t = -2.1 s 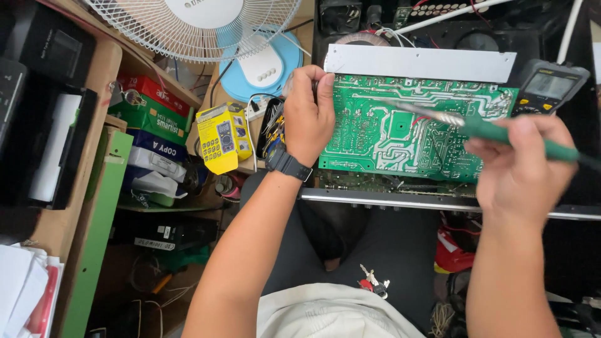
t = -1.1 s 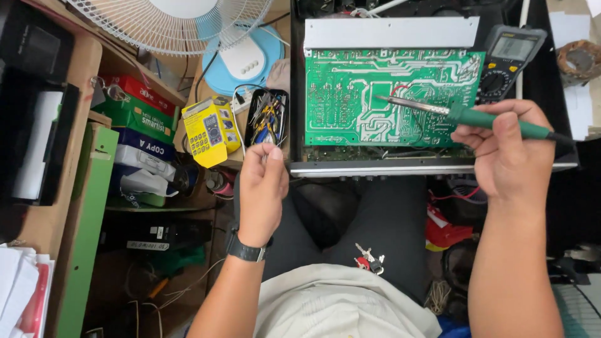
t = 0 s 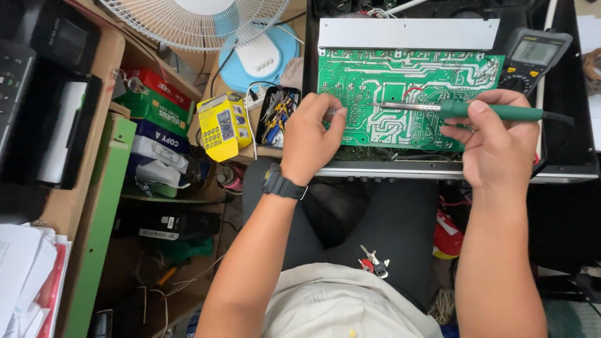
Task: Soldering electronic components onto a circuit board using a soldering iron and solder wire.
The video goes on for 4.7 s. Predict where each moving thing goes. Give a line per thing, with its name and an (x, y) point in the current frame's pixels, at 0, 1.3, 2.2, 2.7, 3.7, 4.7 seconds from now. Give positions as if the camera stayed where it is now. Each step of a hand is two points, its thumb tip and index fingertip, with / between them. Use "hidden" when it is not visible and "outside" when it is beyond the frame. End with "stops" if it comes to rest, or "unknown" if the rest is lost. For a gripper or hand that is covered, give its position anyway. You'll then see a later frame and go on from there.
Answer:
green-handled soldering iron: (460, 110) (453, 108) (449, 107) (448, 107) (447, 107) (456, 106)
solder wire: (334, 111) (339, 110) (343, 111) (342, 110) (337, 105) (348, 111)
left hand: (343, 111)/(341, 111) (345, 113)/(345, 110) (347, 113)/(347, 110) (346, 113)/(347, 110) (339, 107)/(342, 106) (350, 112)/(353, 112)
right hand: (474, 103)/(480, 99) (465, 102)/(473, 98) (462, 101)/(470, 97) (461, 101)/(469, 97) (461, 100)/(468, 96) (470, 98)/(477, 96)

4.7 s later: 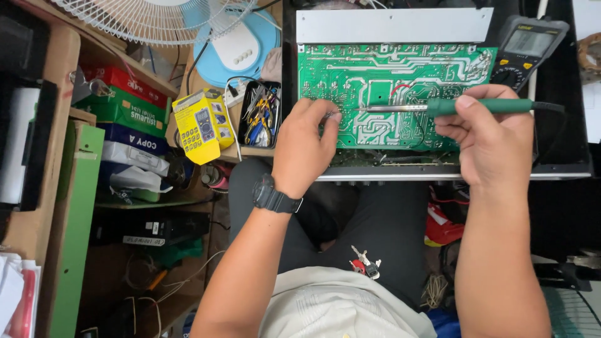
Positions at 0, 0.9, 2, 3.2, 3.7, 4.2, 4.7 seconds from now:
green-handled soldering iron: (446, 107) (444, 107) (443, 107) (445, 106) (438, 107) stops
right hand: (461, 99)/(469, 96) (458, 97)/(466, 94) (457, 98)/(465, 95) (464, 97)/(469, 95) (452, 98)/(461, 98) stops

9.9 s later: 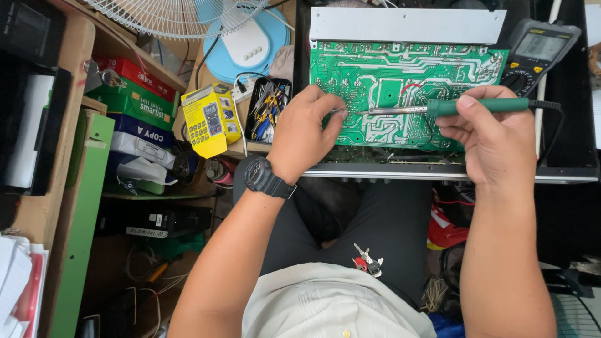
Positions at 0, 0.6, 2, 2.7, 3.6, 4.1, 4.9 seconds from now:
green-handled soldering iron: (445, 108) (457, 104) (451, 108) stops
right hand: (461, 98)/(467, 96) (477, 95)/(482, 94) (466, 98)/(473, 97) stops

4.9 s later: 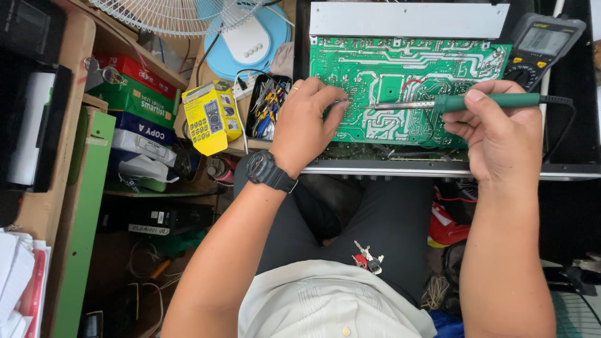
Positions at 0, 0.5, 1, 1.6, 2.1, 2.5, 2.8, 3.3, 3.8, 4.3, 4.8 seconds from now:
green-handled soldering iron: (453, 103) (455, 102) (456, 100) (454, 104) (449, 106) (450, 106) (448, 106) (448, 110) (447, 109) (453, 78) (441, 101)
solder wire: (340, 102) (339, 103) (342, 102) (326, 90) (321, 105) (331, 112) (331, 110) (314, 98) hidden hidden hidden
left hand: (344, 103)/(345, 99) (344, 103)/(344, 102) (348, 103)/(348, 98) (328, 92)/(333, 90) (325, 106)/(326, 107) (335, 114)/(334, 113) (337, 112)/(334, 111) (315, 101)/(313, 98) (270, 94)/(283, 97) (264, 100)/(269, 103) (312, 120)/(308, 119)
right hand: (470, 92)/(476, 92) (474, 92)/(479, 90) (476, 90)/(482, 88) (472, 91)/(476, 92) (467, 95)/(474, 95) (468, 96)/(473, 94) (468, 95)/(473, 93) (466, 99)/(471, 97) (464, 100)/(470, 95) (483, 94)/(478, 88) (458, 94)/(469, 88)

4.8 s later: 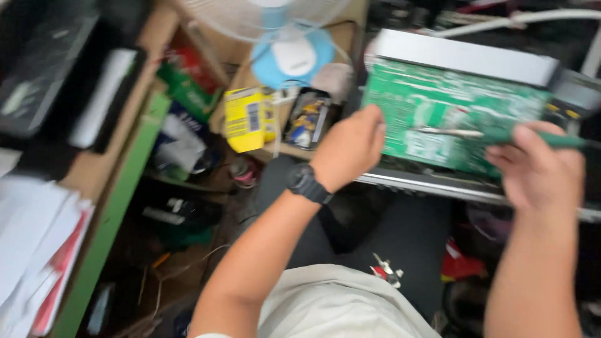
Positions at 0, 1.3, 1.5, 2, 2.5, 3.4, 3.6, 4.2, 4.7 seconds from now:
left hand: (382, 128)/(377, 127) (402, 125)/(399, 126) (402, 126)/(400, 127) (402, 128)/(396, 128) (401, 128)/(395, 129) (402, 123)/(398, 125) (399, 119)/(398, 115) (397, 120)/(398, 121) (394, 126)/(395, 126)

